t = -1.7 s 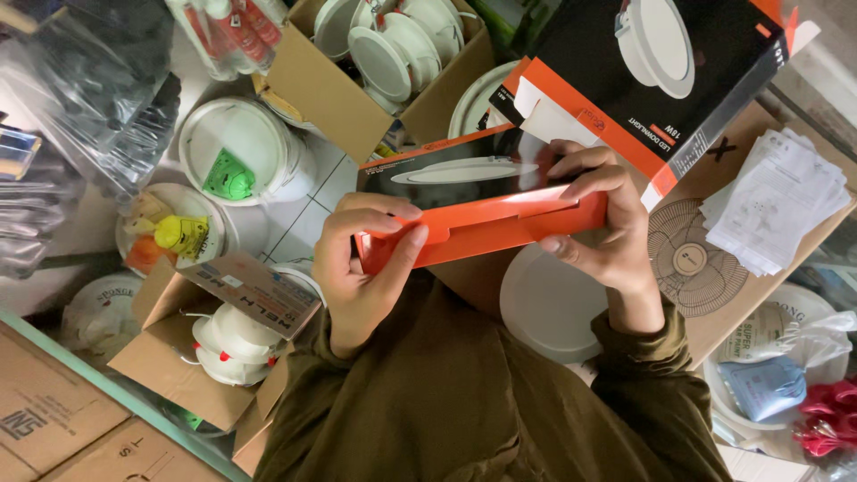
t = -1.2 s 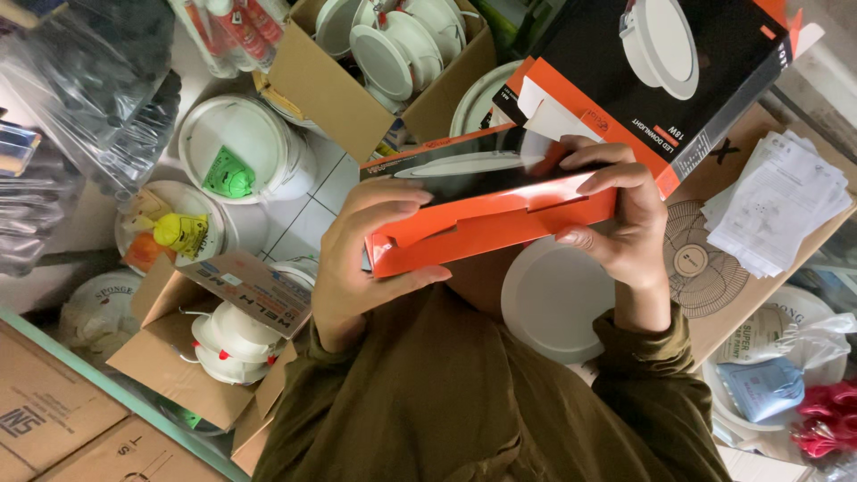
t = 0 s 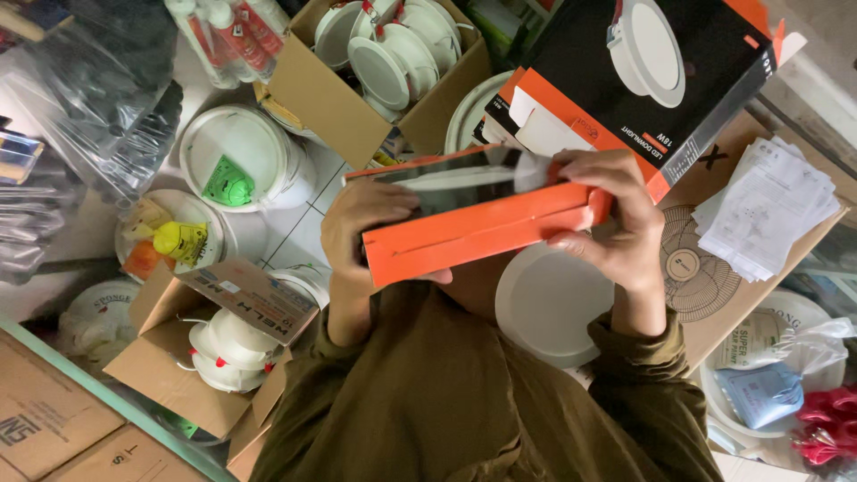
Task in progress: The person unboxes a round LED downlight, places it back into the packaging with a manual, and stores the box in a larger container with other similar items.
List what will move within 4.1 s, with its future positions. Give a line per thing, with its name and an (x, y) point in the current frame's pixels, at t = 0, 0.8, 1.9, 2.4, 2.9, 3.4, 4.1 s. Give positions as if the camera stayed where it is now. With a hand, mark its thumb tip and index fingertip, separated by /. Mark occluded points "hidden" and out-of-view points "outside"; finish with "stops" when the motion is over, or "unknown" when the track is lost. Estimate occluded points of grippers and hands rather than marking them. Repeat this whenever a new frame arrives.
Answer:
black and orange downlight box: (475, 212) (419, 141) (484, 224) (470, 223) (459, 238) (409, 233) (413, 216)
round white LED downlight: (558, 301) (558, 301) (558, 301) (558, 301) (558, 301) (562, 308) (731, 247)
left hand: (458, 274)/(402, 210) (377, 205)/(344, 177) (430, 253)/(374, 210) (412, 230)/(356, 176) (385, 224)/(330, 199) (299, 279)/(274, 249) (404, 230)/(390, 222)
right hand: (542, 249)/(570, 177) (520, 258)/(524, 207) (563, 264)/(600, 214) (564, 264)/(580, 200) (582, 272)/(576, 213) (561, 275)/(570, 246) (740, 253)/outside

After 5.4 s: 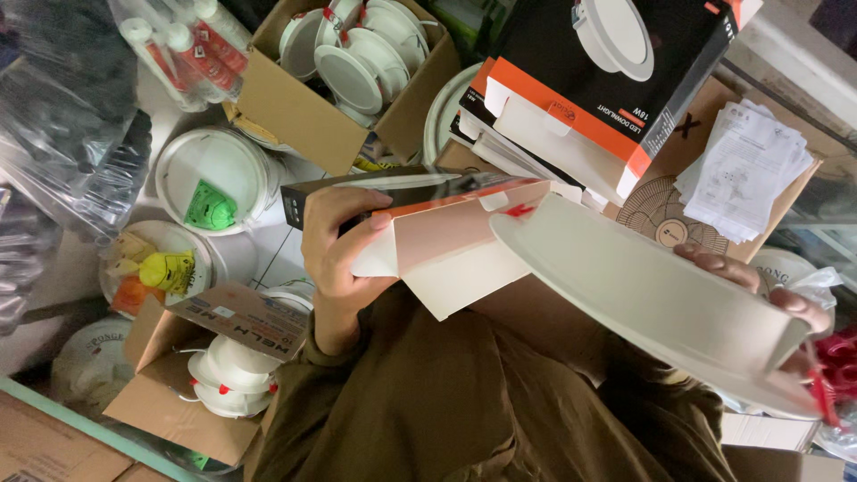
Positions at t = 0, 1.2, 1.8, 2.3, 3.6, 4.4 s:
black and orange downlight box: (428, 228) (432, 203) (445, 226) (470, 222) (423, 261) (445, 260)
round white LED downlight: (656, 301) (547, 301) (599, 326) (606, 322) (488, 281) (442, 240)
left hand: (421, 240)/(381, 212) (439, 250)/(417, 232) (442, 250)/(393, 233) (454, 256)/(400, 232) (450, 218)/(459, 205) (421, 198)/(427, 190)
right hand: (722, 388)/(695, 311) (638, 382)/(642, 334) (782, 392)/(720, 320) (696, 349)/(712, 319) (551, 284)/(583, 283) (537, 272)/(529, 247)

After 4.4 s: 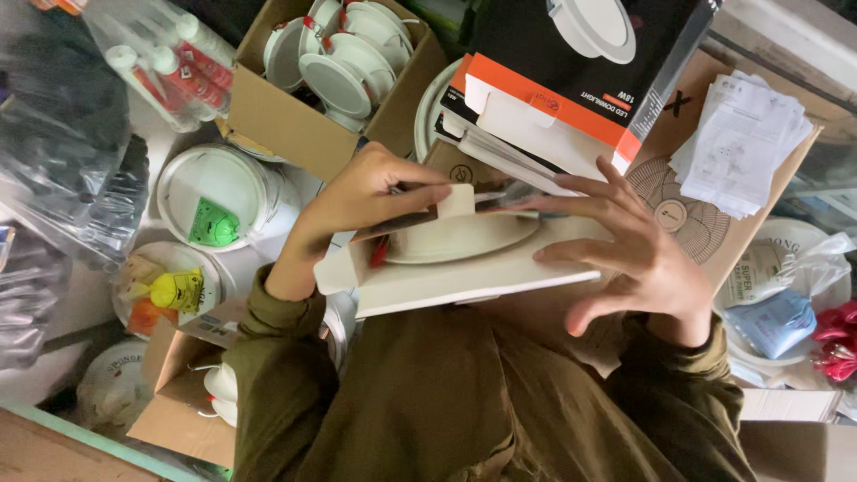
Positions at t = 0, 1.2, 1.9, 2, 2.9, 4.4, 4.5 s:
black and orange downlight box: (462, 261) (439, 316) (476, 289) (479, 293) (496, 310) (511, 324) (510, 328)
round white LED downlight: (462, 241) (437, 295) (464, 263) (468, 273) (484, 291) (495, 305) (493, 307)
white paper instruction sheet: (743, 145) (658, 105) (775, 140) (801, 181) (520, 195) (544, 187) (538, 197)
left hand: (444, 196)/(450, 188) (426, 259)/(443, 254) (446, 239)/(457, 222) (457, 247)/(469, 232) (399, 286)/(419, 217) (420, 305)/(428, 243) (427, 310)/(410, 238)
right hand: (555, 281)/(550, 254) (594, 163)/(611, 139) (775, 235)/(770, 252) (769, 254)/(771, 265) (626, 256)/(620, 251) (651, 250)/(643, 246) (641, 258)/(640, 262)

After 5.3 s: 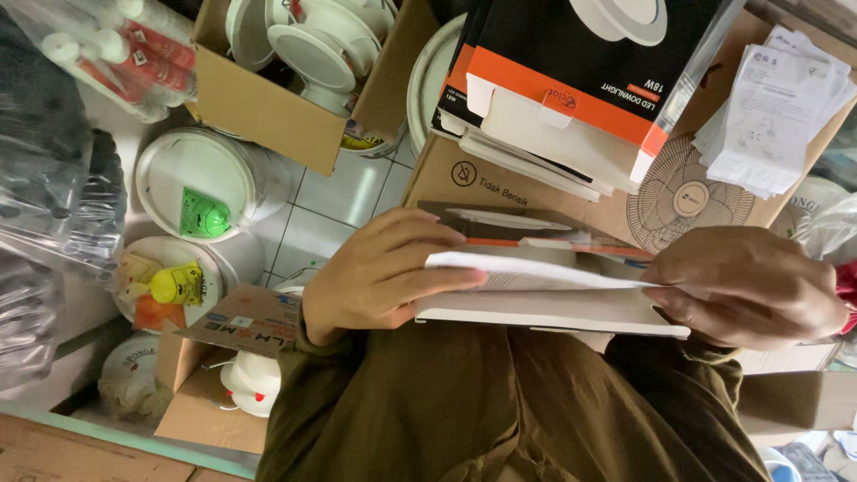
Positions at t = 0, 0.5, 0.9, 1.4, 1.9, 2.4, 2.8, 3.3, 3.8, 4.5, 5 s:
left hand: (437, 276)/(475, 271) (424, 267)/(424, 255) (421, 294)/(401, 235) (452, 289)/(458, 267) (451, 309)/(459, 264) (454, 299)/(470, 260) (458, 276)/(458, 243) (460, 256)/(452, 246) (455, 237)/(451, 222) (454, 224)/(450, 221) (451, 226)/(439, 208)
right hand: (671, 298)/(667, 284) (630, 310)/(618, 288) (718, 265)/(619, 258) (668, 336)/(592, 292) (645, 283)/(601, 269) (625, 260)/(619, 243) (614, 302)/(620, 272) (652, 278)/(649, 274) (610, 284)/(641, 273) (567, 318)/(595, 255) (571, 310)/(591, 259)

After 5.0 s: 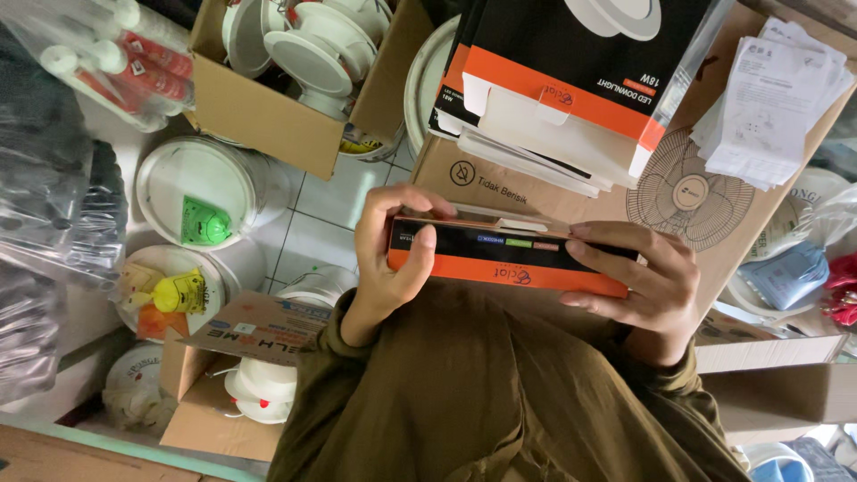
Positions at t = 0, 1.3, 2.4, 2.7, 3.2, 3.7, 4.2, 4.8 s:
black and orange downlight box: (509, 252) (495, 281) (498, 252) (498, 240) (515, 212) (510, 196) (527, 174) (311, 306)
left hand: (432, 228)/(418, 211) (414, 229)/(426, 217) (407, 240)/(418, 210) (413, 257)/(406, 215) (447, 237)/(416, 177) (437, 227)/(413, 172) (447, 220)/(417, 169) (285, 353)/(232, 339)
right hand: (563, 301)/(579, 248) (519, 271)/(504, 252) (545, 359)/(555, 206) (512, 283)/(530, 212) (542, 248)/(589, 152) (532, 219)/(546, 175) (528, 208)/(541, 185) (326, 333)/(328, 227)

